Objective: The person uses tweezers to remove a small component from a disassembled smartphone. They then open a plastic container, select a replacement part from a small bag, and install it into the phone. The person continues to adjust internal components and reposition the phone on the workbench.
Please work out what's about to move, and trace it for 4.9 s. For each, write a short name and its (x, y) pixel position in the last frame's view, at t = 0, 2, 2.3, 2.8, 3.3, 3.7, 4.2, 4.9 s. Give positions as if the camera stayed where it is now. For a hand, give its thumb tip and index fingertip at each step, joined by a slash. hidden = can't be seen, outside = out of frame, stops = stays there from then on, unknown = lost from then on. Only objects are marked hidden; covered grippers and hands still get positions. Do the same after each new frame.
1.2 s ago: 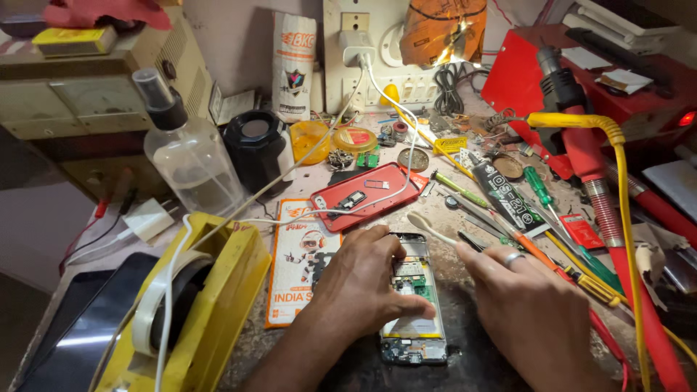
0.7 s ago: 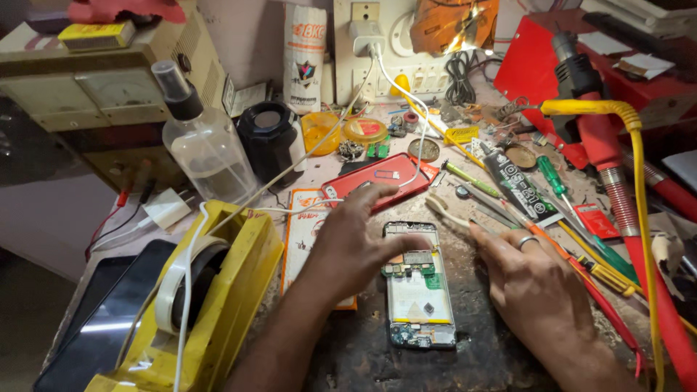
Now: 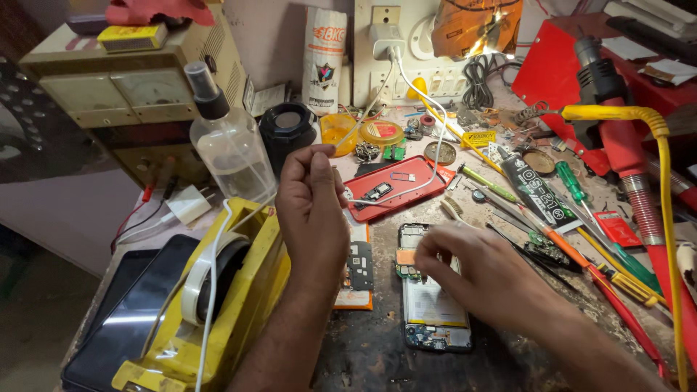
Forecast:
clear plastic parts box with hinged lid: hidden (468, 95) (493, 21) (445, 218) (448, 241) (446, 246) (441, 231) (447, 232)
small green spare-part packet: hidden hidden hidden hidden hidden hidden (471, 198) (488, 194)
left hand: (320, 155)/(335, 155) (295, 338)/(288, 325) (328, 272)/(317, 247) (380, 214)/(385, 194) (368, 186)/(395, 191) (329, 165)/(382, 189) (360, 169)/(350, 155) (388, 182)/(363, 155)
right hand: (423, 268)/(426, 259) (493, 103)/(500, 84) (525, 90)/(549, 24) (413, 328)/(421, 270) (508, 283)/(519, 236) (533, 247)/(539, 219) (508, 121)/(540, 88) (513, 188)/(494, 180)

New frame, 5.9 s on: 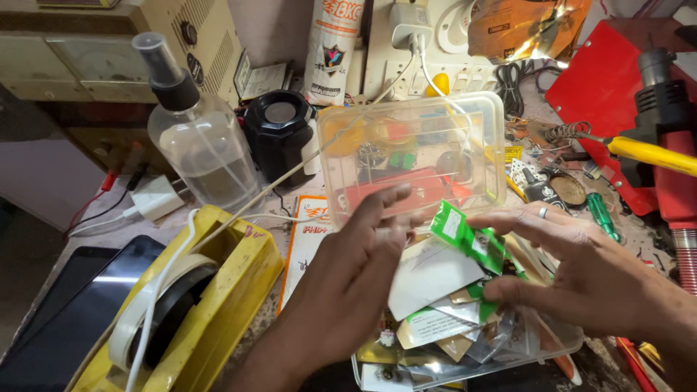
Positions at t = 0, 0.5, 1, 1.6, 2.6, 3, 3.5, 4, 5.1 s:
white paper packet with handwriting: (389, 245) (370, 256) (401, 254) (404, 253) (400, 247) hidden hidden hidden (415, 325)
small green spare-part packet: (467, 237) (451, 268) (431, 243) (432, 232) (408, 239) hidden hidden hidden hidden
green and white packet with circuit board: (441, 275) (441, 275) (441, 275) (470, 261) hidden hidden hidden hidden hidden
tan spare-part packet with teal label: hidden hidden hidden hidden (463, 233) (484, 233) (488, 222) (500, 174) (475, 220)
left hand: (397, 238)/(404, 193) (370, 249)/(385, 181) (417, 269)/(427, 221) (421, 260)/(421, 211) (422, 258)/(414, 187) (452, 269)/(436, 216) (434, 286)/(434, 202) (469, 301)/(468, 241) (458, 215)/(458, 182)
right hand: (488, 295)/(468, 225) (468, 286)/(446, 262) (468, 247)/(457, 220) (500, 277)/(484, 229) (509, 217)/(500, 205) (542, 213)/(536, 206) (576, 191)/(567, 190) (563, 195)/(551, 156) (517, 247)/(518, 189)

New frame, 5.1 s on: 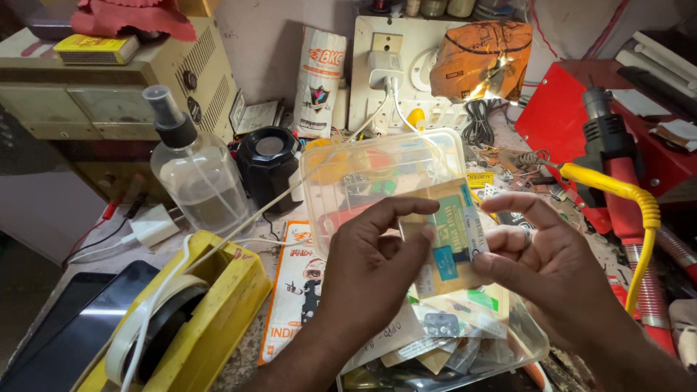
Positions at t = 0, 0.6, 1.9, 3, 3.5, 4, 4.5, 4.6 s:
tan spare-part packet with teal label: (446, 240) (441, 244) (442, 248) (442, 240) (445, 240) (451, 244) (432, 226) (433, 227)
left hand: (429, 235)/(428, 207) (435, 243)/(422, 189) (436, 246)/(422, 192) (431, 241)/(421, 229) (433, 245)/(430, 234) (434, 251)/(451, 232) (435, 247)/(431, 234) (434, 248)/(432, 229)
right hand: (486, 264)/(485, 212) (483, 270)/(476, 217) (482, 263)/(467, 214) (474, 265)/(470, 220) (475, 268)/(473, 210) (475, 263)/(475, 205) (476, 251)/(478, 207) (475, 241)/(482, 203)

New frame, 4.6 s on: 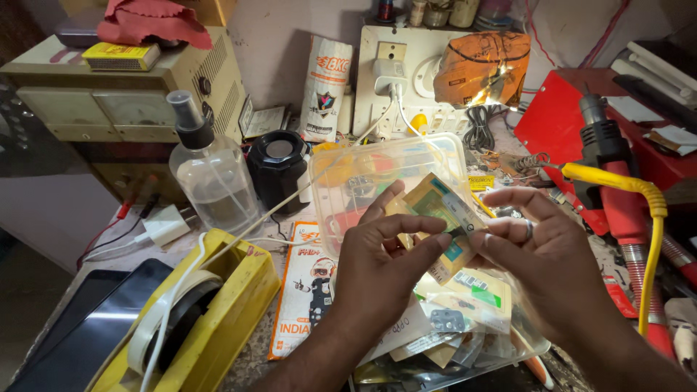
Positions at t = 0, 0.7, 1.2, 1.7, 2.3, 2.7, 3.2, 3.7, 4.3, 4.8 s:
tan spare-part packet with teal label: (439, 225) (442, 220) (445, 228) (449, 230) (446, 239) (450, 240) (452, 239) (450, 238) (452, 241) (456, 242)
tiny black replacement component: hidden (453, 221) hidden hidden hidden (457, 249) hidden hidden hidden (461, 238)
left hand: (440, 245)/(438, 227) (439, 245)/(435, 211) (425, 242)/(445, 223) (436, 241)/(443, 229) (431, 252)/(441, 237) (451, 264)/(445, 240) (448, 260)/(451, 237) (436, 255)/(451, 232) (446, 259)/(454, 238) (450, 256)/(450, 241)
right hand: (479, 239)/(485, 202) (472, 224)/(480, 190) (472, 240)/(481, 198) (470, 244)/(468, 220) (470, 249)/(468, 207) (469, 259)/(469, 207) (475, 254)/(477, 197) (477, 250)/(479, 204) (471, 248)/(475, 204) (476, 243)/(480, 204)

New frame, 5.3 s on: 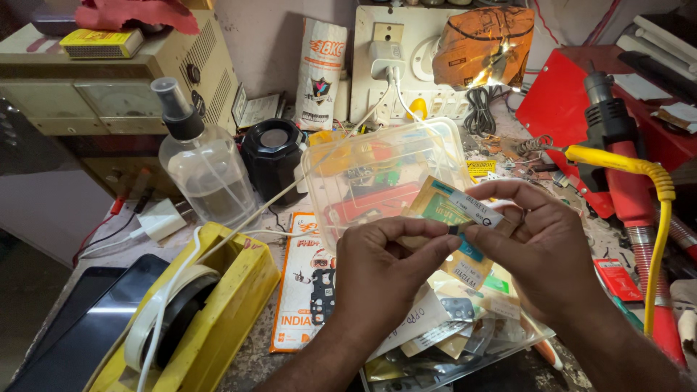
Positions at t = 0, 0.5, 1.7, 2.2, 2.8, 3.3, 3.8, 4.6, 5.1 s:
clear plastic parts box with hinged lid: (443, 294) (443, 294) (443, 294) (444, 304) (441, 312) (644, 174) hidden hidden hidden
white paper packet with handwriting: (419, 316) (419, 316) (391, 321) (404, 304) (404, 304) hidden hidden hidden hidden
tan spare-part packet with teal label: (457, 229) (462, 233) (431, 258) (461, 268) (461, 268) hidden hidden hidden hidden
tiny black replacement component: (453, 230) (455, 236) (335, 176) (329, 184) hidden hidden hidden hidden (463, 264)
left hand: (452, 243)/(445, 234) (456, 249)/(446, 245) (341, 182)/(331, 186) (342, 195)/(332, 189) (402, 249)/(395, 252) (350, 190)/(341, 189) (409, 222)/(400, 223) (443, 250)/(441, 238) (449, 266)/(442, 245)
right hand: (472, 233)/(472, 198) (469, 236)/(474, 224) (429, 340)/(410, 297) (576, 251)/(567, 246) (488, 360)/(485, 303) (650, 307)/outside outside (585, 234)/(600, 180) (470, 275)/(459, 253)

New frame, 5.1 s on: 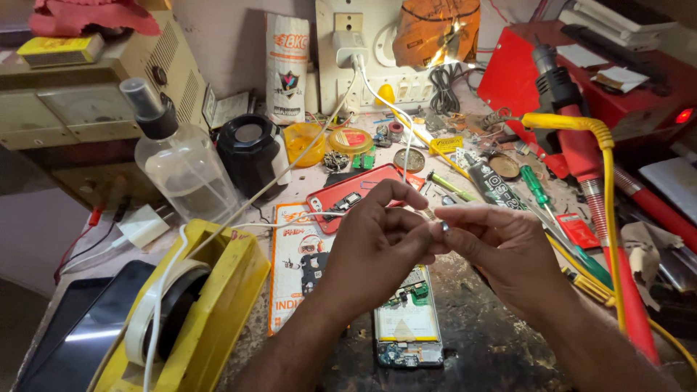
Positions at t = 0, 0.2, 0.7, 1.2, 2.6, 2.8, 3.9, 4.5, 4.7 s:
tiny black replacement component: (443, 226) (454, 226) (461, 228) (441, 226) (453, 228) (435, 235) (405, 238) stops
left hand: (431, 228)/(422, 210) (433, 225)/(434, 212) (447, 240)/(450, 221) (434, 229)/(436, 234) (345, 206)/(341, 176) (365, 217)/(364, 208) (369, 231)/(368, 223) stops
right hand: (451, 236)/(439, 217) (464, 236)/(453, 219) (473, 237)/(455, 226) (454, 240)/(454, 215) (468, 230)/(454, 222) (448, 241)/(439, 229) (409, 246)/(406, 239) (406, 244)/(413, 242) (405, 243)/(411, 245)

